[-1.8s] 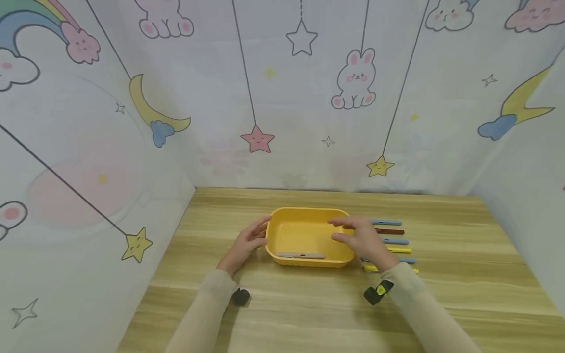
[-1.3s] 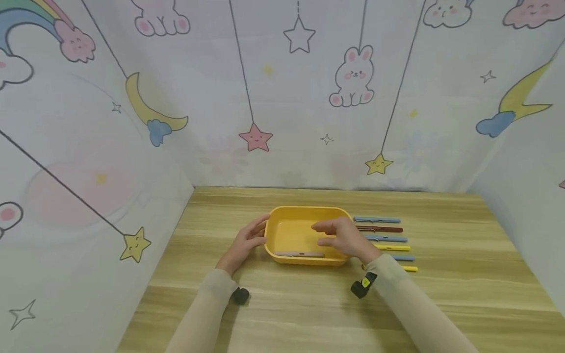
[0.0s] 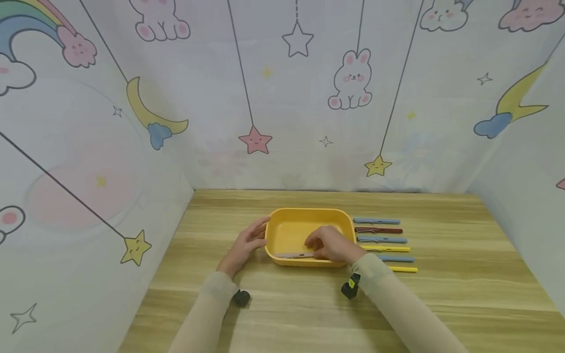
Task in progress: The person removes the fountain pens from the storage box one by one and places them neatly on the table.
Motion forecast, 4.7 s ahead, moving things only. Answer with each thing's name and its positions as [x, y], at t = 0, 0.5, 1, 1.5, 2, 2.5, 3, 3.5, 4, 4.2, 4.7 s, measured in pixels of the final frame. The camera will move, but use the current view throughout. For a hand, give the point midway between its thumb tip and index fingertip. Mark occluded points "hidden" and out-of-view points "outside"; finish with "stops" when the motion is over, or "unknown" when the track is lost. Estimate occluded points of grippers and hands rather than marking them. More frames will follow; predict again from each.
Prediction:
pale pink fountain pen: [299, 256] [300, 254] [299, 250] [300, 248] [302, 238] [303, 235] [311, 234] [326, 235] [338, 238] [343, 241] [356, 247]
right hand: [304, 249] [304, 249] [305, 245] [306, 240] [309, 233] [311, 231] [320, 231] [335, 234] [347, 236] [351, 239] [366, 246]

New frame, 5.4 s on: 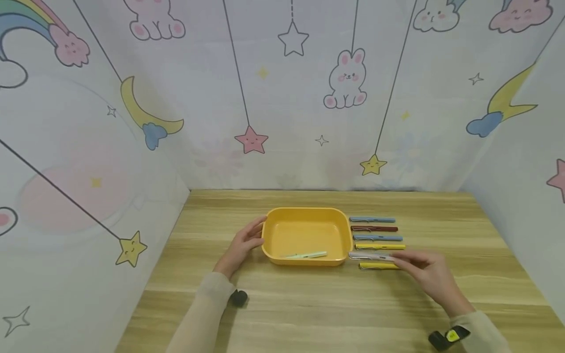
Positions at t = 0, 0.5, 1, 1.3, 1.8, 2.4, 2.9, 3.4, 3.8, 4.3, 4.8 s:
pale pink fountain pen: [377, 257] [383, 270] [384, 279] [385, 279] [388, 280] [388, 279] [389, 278] [389, 278] [389, 277] [406, 278] [406, 278]
right hand: [385, 255] [390, 268] [392, 275] [392, 276] [393, 278] [393, 277] [393, 276] [393, 275] [395, 272] [385, 253] [350, 238]

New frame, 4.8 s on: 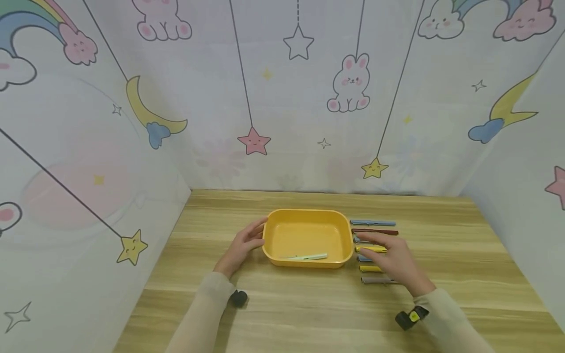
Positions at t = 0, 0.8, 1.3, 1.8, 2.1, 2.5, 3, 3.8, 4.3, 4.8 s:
mint green fountain pen: [305, 257] [305, 257] [305, 257] [304, 257] [304, 258] [304, 257] [303, 255] [302, 250] [303, 245] [305, 234]
right hand: [351, 241] [315, 236] [304, 243] [305, 251] [305, 253] [305, 253] [306, 251] [305, 248] [304, 243] [305, 234]

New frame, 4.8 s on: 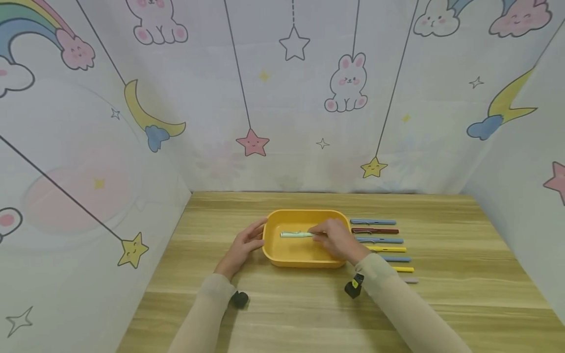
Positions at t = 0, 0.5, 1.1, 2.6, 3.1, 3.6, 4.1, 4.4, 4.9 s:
mint green fountain pen: [305, 234] [305, 233] [315, 231] [364, 249] [379, 264] [388, 277] [392, 286] [392, 289] [394, 291]
right hand: [305, 234] [307, 234] [317, 230] [365, 247] [380, 262] [389, 276] [393, 284] [393, 286] [394, 289]

